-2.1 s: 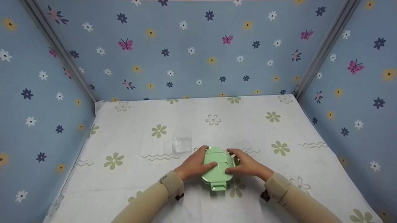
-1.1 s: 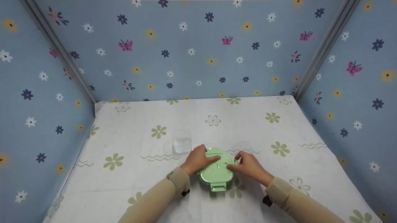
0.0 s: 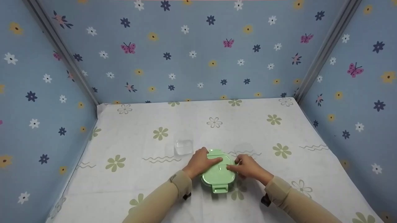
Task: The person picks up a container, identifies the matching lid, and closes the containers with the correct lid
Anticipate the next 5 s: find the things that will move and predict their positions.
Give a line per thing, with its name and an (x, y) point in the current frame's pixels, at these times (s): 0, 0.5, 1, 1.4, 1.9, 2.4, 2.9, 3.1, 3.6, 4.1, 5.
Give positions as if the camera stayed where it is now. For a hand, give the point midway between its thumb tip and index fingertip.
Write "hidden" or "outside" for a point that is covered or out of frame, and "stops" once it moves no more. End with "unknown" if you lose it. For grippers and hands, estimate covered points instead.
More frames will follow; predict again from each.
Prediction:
left hand: (212, 154) (212, 154) (212, 155) (212, 154) (212, 154) (211, 154) (210, 152) (207, 151) (203, 150) (199, 156) (198, 161)
right hand: (227, 163) (226, 163) (227, 165) (226, 166) (227, 166) (225, 166) (226, 165) (226, 164) (221, 157) (212, 153) (210, 154)

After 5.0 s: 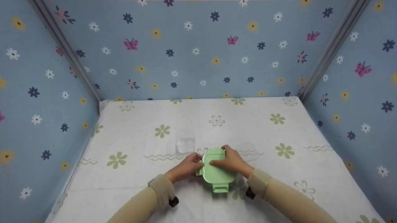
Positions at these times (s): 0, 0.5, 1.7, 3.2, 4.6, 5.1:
left hand: (200, 159) (200, 159) (197, 167) (200, 167) (203, 165) (203, 165)
right hand: (212, 153) (211, 154) (214, 156) (215, 156) (219, 153) (220, 154)

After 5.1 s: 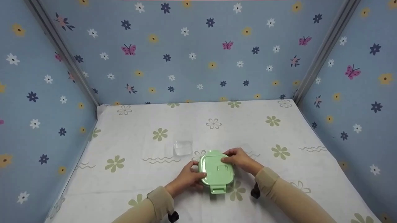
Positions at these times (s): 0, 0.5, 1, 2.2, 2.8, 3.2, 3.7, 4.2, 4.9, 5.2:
food container with green snap lid: (216, 170) (217, 170) (215, 167) (216, 162) stops
left hand: (200, 167) (200, 165) (198, 161) (197, 154) (197, 152) (197, 152) (195, 155) (196, 159) stops
right hand: (218, 156) (217, 156) (219, 155) (226, 156) (226, 161) (227, 162) (227, 155) (223, 150) (218, 149) (218, 150)

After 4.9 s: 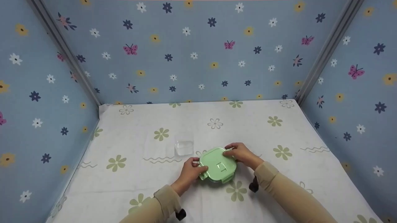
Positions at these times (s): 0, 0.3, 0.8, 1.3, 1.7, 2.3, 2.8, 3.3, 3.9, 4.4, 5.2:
left hand: (200, 160) (200, 161) (200, 157) (202, 155) stops
right hand: (220, 149) (219, 150) (222, 152) (226, 154) (226, 155) (228, 156) (232, 159) (232, 159) stops

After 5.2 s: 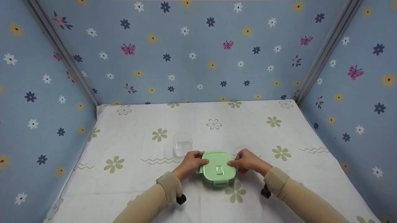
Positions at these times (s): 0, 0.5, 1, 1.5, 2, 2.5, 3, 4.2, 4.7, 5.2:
left hand: (203, 156) (203, 156) (203, 156) (203, 156) (203, 156) (203, 157) (203, 155) (199, 161) stops
right hand: (228, 162) (228, 162) (228, 162) (228, 162) (228, 162) (228, 162) (226, 160) (215, 152) stops

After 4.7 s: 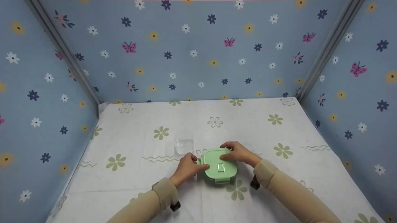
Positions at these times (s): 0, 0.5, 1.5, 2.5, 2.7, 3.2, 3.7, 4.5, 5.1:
right hand: (216, 150) (216, 151) (219, 153) (219, 153) (219, 153) (219, 153) (219, 153) (225, 155) (226, 158)

